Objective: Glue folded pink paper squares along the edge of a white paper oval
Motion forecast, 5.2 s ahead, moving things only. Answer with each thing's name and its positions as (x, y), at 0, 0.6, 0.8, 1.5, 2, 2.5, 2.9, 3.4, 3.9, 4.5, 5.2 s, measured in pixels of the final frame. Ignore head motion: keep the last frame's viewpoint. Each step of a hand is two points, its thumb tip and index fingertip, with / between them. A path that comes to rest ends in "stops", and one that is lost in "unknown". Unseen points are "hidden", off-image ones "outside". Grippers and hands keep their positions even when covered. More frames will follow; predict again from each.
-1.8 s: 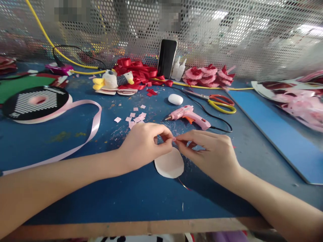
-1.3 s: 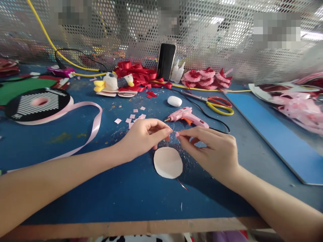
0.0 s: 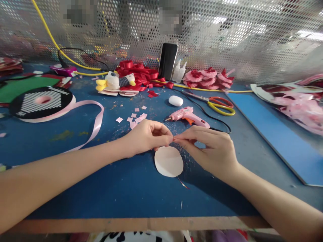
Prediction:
small pink paper square: (174, 138) (165, 125) (163, 119) (168, 127) (173, 136) (175, 134) (173, 136) (172, 138) (170, 143) (168, 149) (168, 148)
left hand: (174, 141)/(171, 142) (165, 127)/(163, 130) (163, 119)/(161, 124) (168, 127)/(164, 131) (174, 136)/(171, 140) (176, 135)/(172, 137) (173, 136)/(171, 141) (171, 137)/(170, 139) (167, 158)/(166, 162) (163, 161)/(166, 164) (164, 162)/(166, 162)
right hand: (179, 139)/(176, 141) (173, 143)/(173, 127) (172, 177)/(166, 142) (184, 128)/(192, 129) (178, 136)/(176, 136) (178, 135)/(178, 135) (178, 136)/(177, 137) (179, 136)/(175, 135) (188, 122)/(196, 126) stops

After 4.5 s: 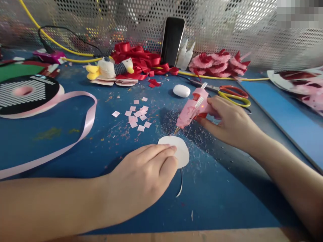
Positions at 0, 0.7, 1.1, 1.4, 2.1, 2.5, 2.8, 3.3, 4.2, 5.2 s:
white paper oval: (174, 151) (174, 151) (174, 151) (174, 151) (174, 151) (174, 151) (173, 152) (174, 153) (175, 153) (155, 118)
pink hot glue gun: (194, 108) (193, 108) (196, 107) (204, 110) (205, 104) stops
small pink paper square: (175, 149) (175, 148) (175, 148) (175, 149) (179, 151) (182, 136) (181, 132) (179, 135) (179, 135) hidden
left hand: (168, 164)/(172, 166) (170, 165)/(172, 164) (170, 165)/(171, 167) (170, 164)/(173, 166) (174, 150)/(174, 155) (173, 149)/(168, 140) (168, 157)/(168, 140) (168, 158)/(170, 144) (169, 158)/(171, 147) (144, 117)/(136, 117)
right hand: (199, 117)/(213, 117) (200, 116)/(210, 118) (204, 113)/(204, 110) (210, 113)/(207, 100) (188, 138)/(189, 135) (188, 133)/(185, 136) (186, 130)/(183, 131) (186, 131)/(182, 134) (187, 134)/(181, 136) (195, 135)/(172, 127)

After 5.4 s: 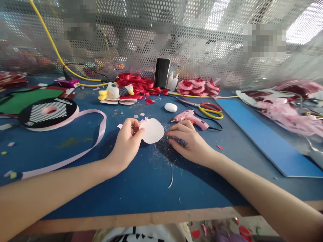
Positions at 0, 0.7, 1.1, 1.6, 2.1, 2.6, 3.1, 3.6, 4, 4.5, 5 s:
white paper oval: (151, 130) (151, 132) (151, 132) (151, 132) (151, 132) (152, 132) (153, 136) (156, 152) (155, 154) stops
left hand: (143, 129)/(138, 129) (143, 130)/(139, 129) (142, 130)/(138, 129) (143, 130)/(139, 129) (143, 130)/(139, 129) (144, 131)/(139, 129) (146, 134)/(142, 132) (150, 142)/(145, 139) (149, 140)/(144, 140) (153, 143)/(149, 144) (135, 115)/(139, 120)
right hand: (173, 140)/(163, 138) (163, 139)/(163, 141) (171, 135)/(168, 136) (168, 136)/(169, 137) (170, 135)/(170, 136) (175, 143)/(175, 145) (193, 133)/(194, 135) (221, 153)/(227, 157) (214, 146)/(214, 150) (164, 109)/(161, 112) (162, 104)/(166, 106)

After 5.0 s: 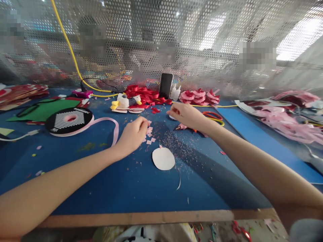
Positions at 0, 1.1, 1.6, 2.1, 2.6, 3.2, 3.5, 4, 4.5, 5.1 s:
left hand: (145, 123)/(148, 127) (173, 142)/(172, 144) (169, 143)/(168, 145) (171, 144)/(170, 145) (169, 144)/(165, 148) (169, 143)/(166, 148) (170, 143)/(167, 146) (169, 143)/(165, 147) (168, 144)/(165, 148) (151, 130)/(149, 132)
right hand: (168, 113)/(172, 115) (186, 144)/(177, 142) (186, 144)/(175, 142) (185, 146)/(173, 144) (184, 149)/(171, 145) (185, 147)/(173, 144) (185, 147)/(174, 143) (183, 149)/(173, 146) (184, 148)/(173, 146) (188, 140)/(194, 149)

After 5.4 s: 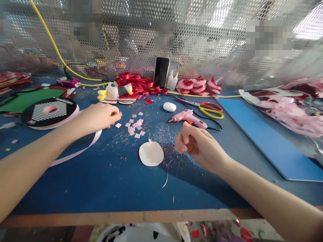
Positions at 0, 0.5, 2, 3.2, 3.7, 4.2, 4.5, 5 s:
small pink paper square: (118, 125) hidden (168, 150) (164, 147) (165, 148) stops
right hand: (183, 122)/(189, 143) (181, 124)/(184, 143) (170, 149)/(173, 154) (176, 143)/(173, 142) (176, 143)/(173, 145) (178, 142)/(176, 144) (176, 143)/(172, 143) (178, 143)/(176, 145)

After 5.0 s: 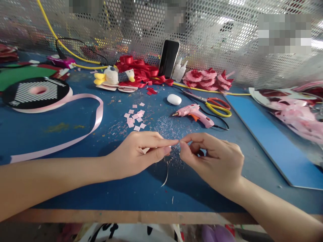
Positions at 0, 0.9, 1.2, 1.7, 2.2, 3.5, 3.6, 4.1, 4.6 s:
pink hot glue gun: (193, 112) (193, 112) (193, 112) (193, 112) (193, 112) (193, 112) (193, 112) (192, 110) (185, 118)
left hand: (168, 149)/(180, 145) (169, 143)/(168, 147) (171, 145)/(167, 152) (172, 147)/(165, 155) (170, 146)/(164, 154) (165, 160)/(166, 152) (168, 168)/(169, 152) (168, 172)/(168, 145) (166, 168)/(169, 144)
right hand: (184, 140)/(181, 143) (182, 142)/(178, 142) (178, 146)/(172, 147) (179, 146)/(176, 150) (176, 147)/(173, 149) (189, 119)/(203, 133) (193, 115)/(204, 125) (194, 117)/(206, 120) (192, 126)/(199, 126)

